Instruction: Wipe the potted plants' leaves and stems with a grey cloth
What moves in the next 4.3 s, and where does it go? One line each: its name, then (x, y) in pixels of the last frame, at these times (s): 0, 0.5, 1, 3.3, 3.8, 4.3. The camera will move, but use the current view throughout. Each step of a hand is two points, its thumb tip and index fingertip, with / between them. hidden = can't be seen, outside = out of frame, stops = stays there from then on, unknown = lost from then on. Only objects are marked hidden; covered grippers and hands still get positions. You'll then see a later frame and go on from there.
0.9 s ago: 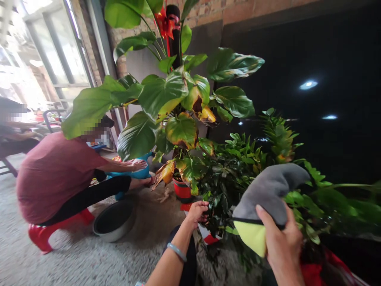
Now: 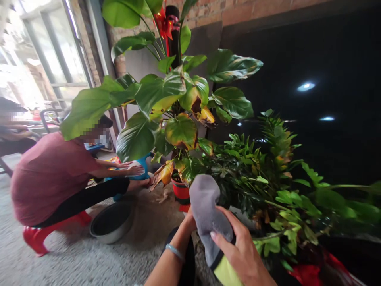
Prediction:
grey and yellow cloth: (212, 226) (222, 233) (243, 233) (224, 248) (221, 243) (220, 247)
right hand: (216, 233)/(213, 210) (223, 225)/(222, 205) (246, 227)/(248, 209) (226, 234)/(218, 215) (226, 235)/(219, 217) (231, 238)/(225, 221)

